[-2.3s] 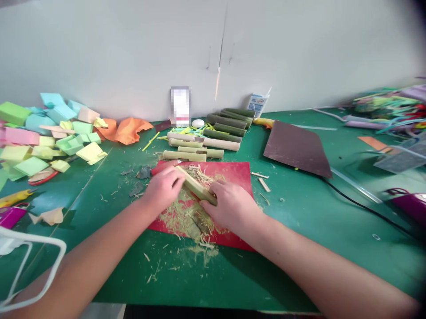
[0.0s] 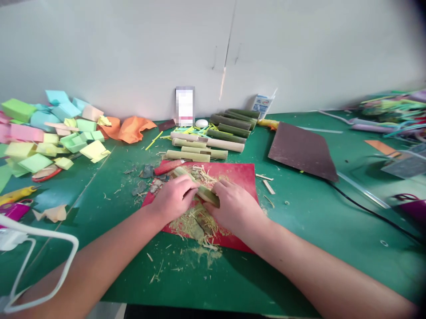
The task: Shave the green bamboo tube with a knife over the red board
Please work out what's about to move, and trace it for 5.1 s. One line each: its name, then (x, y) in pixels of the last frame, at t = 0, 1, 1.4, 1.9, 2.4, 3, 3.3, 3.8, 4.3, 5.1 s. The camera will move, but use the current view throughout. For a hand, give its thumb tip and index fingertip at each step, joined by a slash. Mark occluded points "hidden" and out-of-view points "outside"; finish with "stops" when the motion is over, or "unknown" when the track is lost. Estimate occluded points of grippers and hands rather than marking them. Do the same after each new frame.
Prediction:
green bamboo tube: (205, 194) (204, 194) (204, 194) (204, 192) (204, 192) (203, 193) (216, 186) (213, 185) (213, 187) (221, 192)
small sandpaper piece: hidden hidden hidden hidden hidden hidden (168, 163) (178, 175) (186, 182) (197, 204)
left hand: (192, 185)/(196, 185) (193, 186)/(196, 187) (191, 185)/(193, 185) (187, 179)/(188, 182) (183, 175)/(184, 178) (183, 176)/(186, 177) (169, 164)/(170, 164) (181, 178)/(183, 177) (185, 184)/(190, 182) (194, 206)/(199, 204)
right hand: (210, 200)/(215, 199) (210, 202)/(215, 200) (209, 203)/(215, 200) (209, 200)/(215, 201) (209, 202)/(215, 201) (210, 201)/(214, 200) (229, 193)/(228, 188) (217, 193)/(211, 179) (209, 190)/(203, 184) (215, 204)/(210, 195)

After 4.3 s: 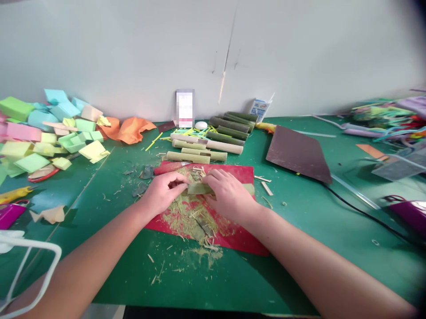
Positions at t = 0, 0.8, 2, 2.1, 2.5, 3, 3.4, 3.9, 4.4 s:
green bamboo tube: (213, 189) (221, 194) stops
small sandpaper piece: (187, 183) (198, 205) hidden hidden hidden hidden hidden hidden hidden
left hand: (186, 186)/(190, 184) (195, 208)/(200, 205) (197, 201)/(193, 208) (196, 201)/(193, 208) (197, 200)/(194, 205) (198, 200)/(195, 208) (201, 203)/(196, 210) (199, 202)/(195, 209) (198, 201)/(193, 209)
right hand: (210, 192)/(204, 186) (215, 206)/(210, 197) (214, 205)/(213, 201) (214, 205)/(212, 201) (215, 204)/(213, 200) (215, 206)/(212, 200) (215, 204)/(211, 199) (213, 204)/(210, 200) (212, 204)/(207, 198)

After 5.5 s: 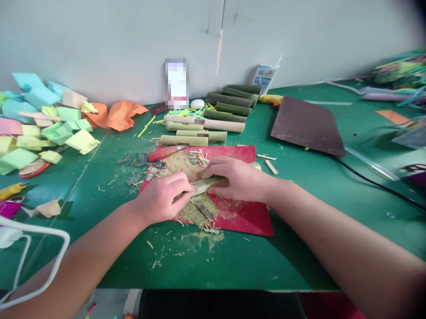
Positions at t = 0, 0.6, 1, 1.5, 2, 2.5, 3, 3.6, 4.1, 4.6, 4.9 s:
small sandpaper piece: (192, 190) hidden hidden hidden hidden hidden hidden hidden hidden (198, 175) (190, 174)
left hand: (191, 194)/(194, 193) (195, 190)/(192, 198) (200, 189)/(196, 195) (199, 187)/(195, 195) (199, 187)/(195, 194) (199, 189)/(195, 195) (190, 191)/(188, 199) (194, 190)/(191, 195) (195, 192)/(191, 199) (195, 177)/(195, 177) (190, 174)/(191, 170)

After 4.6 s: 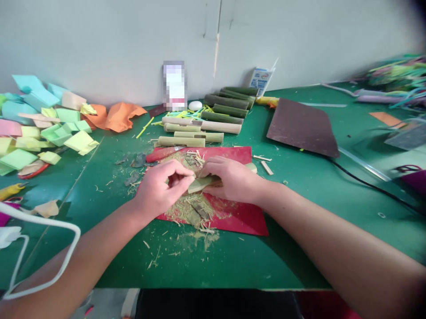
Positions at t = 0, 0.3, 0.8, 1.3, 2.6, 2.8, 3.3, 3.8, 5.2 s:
small sandpaper piece: (194, 176) (186, 175) (188, 178) (190, 185) (188, 186) (183, 179) (180, 182) (185, 178) (189, 187)
left hand: (191, 178)/(191, 178) (186, 175)/(187, 171) (186, 179)/(186, 178) (188, 188)/(189, 188) (187, 190)/(193, 185) (183, 178)/(186, 177) (179, 178)/(183, 174) (183, 179)/(184, 177) (187, 188)/(190, 189)

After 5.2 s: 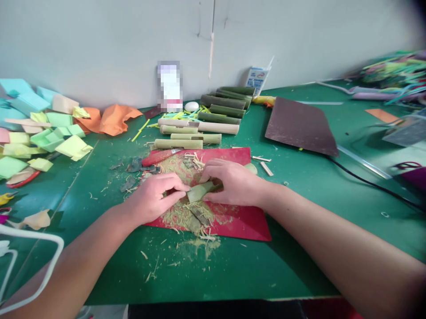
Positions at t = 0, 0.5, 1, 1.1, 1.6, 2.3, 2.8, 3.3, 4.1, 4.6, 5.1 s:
small sandpaper piece: (187, 191) (190, 192) (191, 195) (188, 198) hidden hidden (188, 181) (170, 168) (185, 180) (188, 185) (188, 184)
left hand: (184, 192)/(188, 193) (188, 192)/(189, 197) (188, 195)/(188, 201) (187, 196)/(190, 200) (190, 196)/(194, 199) (192, 196)/(192, 201) (185, 182)/(186, 180) (169, 166)/(172, 167) (183, 182)/(182, 179) (186, 183)/(184, 183) (187, 187)/(185, 182)
right hand: (207, 194)/(204, 187) (208, 198)/(205, 189) (208, 199)/(205, 188) (207, 199)/(204, 189) (208, 198)/(204, 188) (206, 196)/(202, 186) (208, 196)/(197, 186) stops

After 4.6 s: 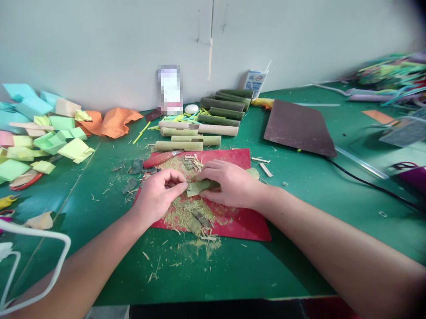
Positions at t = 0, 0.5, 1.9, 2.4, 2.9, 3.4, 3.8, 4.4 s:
left hand: (186, 184)/(185, 185) (188, 188)/(186, 183) (187, 191)/(184, 197) (187, 192)/(185, 198) (188, 192)/(185, 199) (189, 197)/(192, 195) (182, 208)/(197, 196) (183, 208)/(200, 198)
right hand: (204, 192)/(197, 184) (205, 193)/(198, 185) (204, 195)/(202, 188) (206, 196)/(203, 188) (207, 199)/(193, 168) stops

